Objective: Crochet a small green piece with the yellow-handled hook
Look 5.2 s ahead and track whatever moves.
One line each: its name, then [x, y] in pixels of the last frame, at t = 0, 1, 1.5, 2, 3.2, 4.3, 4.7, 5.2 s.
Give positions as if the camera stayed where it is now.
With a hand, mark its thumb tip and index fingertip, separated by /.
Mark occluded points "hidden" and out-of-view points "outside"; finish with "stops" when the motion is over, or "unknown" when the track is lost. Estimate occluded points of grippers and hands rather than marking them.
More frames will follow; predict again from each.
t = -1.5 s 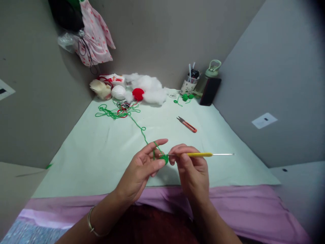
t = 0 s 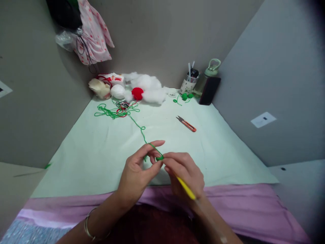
yellow-handled crochet hook: [186, 188] [201, 155] [198, 149] [193, 182] [197, 150] [196, 160] [202, 159] [196, 146]
small green crochet piece: [159, 159] [162, 157] [162, 159] [163, 158] [163, 159] [164, 158] [158, 151] [165, 151]
left hand: [163, 160]/[163, 143] [163, 154]/[164, 142] [163, 158]/[165, 146] [164, 156]/[164, 143] [166, 158]/[165, 146] [167, 157]/[166, 140] [161, 149]/[164, 141] [165, 151]/[165, 140]
right hand: [169, 166]/[161, 161] [182, 154]/[175, 154] [184, 150]/[176, 154] [173, 163]/[166, 157] [183, 150]/[177, 153] [178, 154]/[172, 155] [178, 154]/[173, 151] [178, 144]/[172, 144]

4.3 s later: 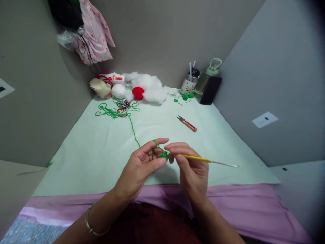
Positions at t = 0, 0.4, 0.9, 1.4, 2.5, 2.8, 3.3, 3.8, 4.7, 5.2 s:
yellow-handled crochet hook: [197, 159] [203, 158] [196, 145] [197, 141] [195, 155] [191, 159] [200, 160] [196, 147] [203, 160] [191, 173]
small green crochet piece: [164, 157] [158, 150] [165, 150] [165, 154] [160, 153] [163, 154] [161, 152] [164, 155] [158, 152] [161, 154]
left hand: [168, 156]/[166, 140] [161, 148]/[165, 140] [165, 150]/[165, 139] [166, 152]/[166, 141] [162, 152]/[162, 137] [166, 152]/[163, 135] [162, 151]/[158, 133] [165, 152]/[162, 134] [160, 150]/[159, 134] [160, 150]/[163, 139]
right hand: [179, 153]/[172, 154] [179, 153]/[174, 150] [179, 143]/[173, 143] [187, 140]/[178, 146] [176, 151]/[170, 151] [171, 152]/[166, 149] [178, 151]/[170, 150] [186, 146]/[178, 149] [182, 154]/[174, 154] [172, 158]/[165, 152]

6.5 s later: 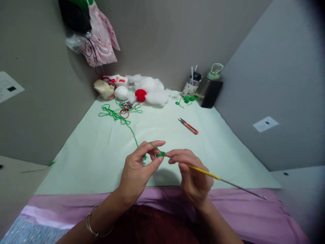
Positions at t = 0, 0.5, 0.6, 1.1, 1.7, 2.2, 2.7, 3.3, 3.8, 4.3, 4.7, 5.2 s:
yellow-handled crochet hook: [204, 172] [206, 165] [207, 158] [204, 158] [198, 154] [197, 162] [197, 160] [197, 159] [192, 158] [201, 153] [196, 155] [201, 147]
small green crochet piece: [161, 155] [161, 154] [163, 155] [166, 158] [169, 159] [170, 167] [170, 160] [165, 156] [168, 160] [160, 157] [167, 159] [164, 159]
loose green yarn: [115, 115] [114, 115] [114, 115] [114, 113] [110, 113] [112, 111] [110, 111] [111, 114] [112, 116] [113, 116] [115, 114] [116, 115]
left hand: [161, 156]/[164, 144] [165, 153]/[167, 141] [165, 154]/[166, 141] [169, 157]/[169, 140] [174, 160]/[171, 143] [172, 155]/[176, 150] [172, 159]/[170, 145] [166, 152]/[162, 136] [169, 157]/[168, 143] [163, 155]/[167, 141] [170, 159]/[171, 144] [167, 159]/[168, 144]
right hand: [178, 164]/[169, 164] [184, 159]/[178, 156] [189, 155]/[183, 156] [184, 153]/[177, 154] [183, 153]/[176, 154] [180, 157]/[174, 154] [181, 155]/[173, 156] [177, 155]/[170, 154] [176, 153]/[169, 155] [184, 150]/[179, 151] [178, 152]/[172, 153] [191, 147]/[182, 152]

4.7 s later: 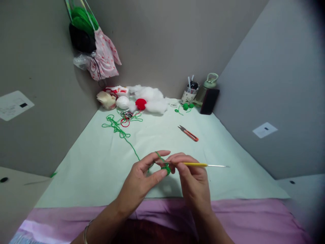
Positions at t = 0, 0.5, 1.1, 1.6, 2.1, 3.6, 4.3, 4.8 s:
yellow-handled crochet hook: [194, 165] [199, 156] [200, 199] [206, 174] [179, 197] [194, 164] [196, 166] [198, 158]
small green crochet piece: [166, 169] [163, 168] [161, 166] [159, 165] [160, 166] [165, 168] stops
left hand: [169, 169]/[170, 154] [167, 169]/[167, 153] [162, 168]/[165, 155] [163, 163]/[163, 148] [167, 163]/[167, 150] [171, 170]/[170, 153] [168, 165]/[169, 149] [166, 167]/[167, 152]
right hand: [177, 162]/[171, 163] [189, 156]/[181, 162] [175, 178]/[166, 173] [186, 169]/[178, 167] [169, 174]/[164, 166] [179, 162]/[173, 164] [178, 163]/[174, 163] [187, 158]/[180, 162]

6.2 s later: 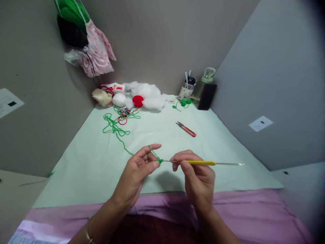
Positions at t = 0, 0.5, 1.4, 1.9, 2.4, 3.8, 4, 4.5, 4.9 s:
yellow-handled crochet hook: [201, 163] [183, 186] [197, 152] [193, 184] [178, 192] [192, 158] [194, 155] [202, 165] [196, 184]
small green crochet piece: [159, 162] [159, 160] [162, 163] [161, 161] [159, 162] [166, 165] [165, 165] [160, 164] [163, 164]
left hand: [161, 159]/[160, 146] [165, 159]/[163, 144] [163, 162]/[164, 150] [162, 159]/[162, 146] [165, 159]/[165, 146] [169, 166]/[169, 151] [164, 163]/[167, 151] [163, 165]/[163, 151] [164, 162]/[166, 149]
right hand: [182, 158]/[175, 161] [168, 166]/[160, 163] [185, 153]/[176, 157] [173, 167]/[164, 163] [168, 169]/[162, 162] [177, 157]/[170, 159] [181, 155]/[175, 158] [182, 163]/[174, 165] [174, 169]/[167, 165]

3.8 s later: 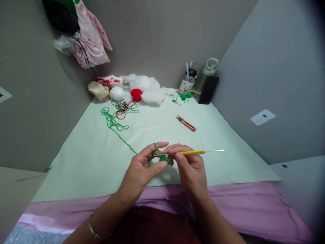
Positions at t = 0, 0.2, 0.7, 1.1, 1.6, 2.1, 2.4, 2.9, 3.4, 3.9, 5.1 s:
yellow-handled crochet hook: [192, 152] [194, 149] [203, 159] [195, 179] [185, 178] [194, 154] [194, 147] [181, 191] [194, 165] [194, 155] [196, 160]
small green crochet piece: [165, 160] [164, 160] [159, 159] [162, 159] [161, 154] [164, 158] stops
left hand: [168, 161]/[168, 145] [163, 157]/[166, 145] [162, 160]/[162, 146] [163, 157]/[165, 143] [165, 155]/[164, 140] [166, 158]/[166, 142] [164, 158]/[163, 142] [165, 158]/[164, 141] [166, 156]/[164, 140] [166, 159]/[166, 144] [166, 158]/[165, 142]
right hand: [176, 152]/[170, 154] [181, 149]/[174, 152] [182, 157]/[173, 160] [173, 163]/[166, 159] [169, 161]/[161, 157] [175, 151]/[169, 152] [181, 148]/[174, 153] [169, 165]/[161, 161] [171, 159]/[163, 156] [176, 152]/[170, 153] [174, 157]/[168, 155]

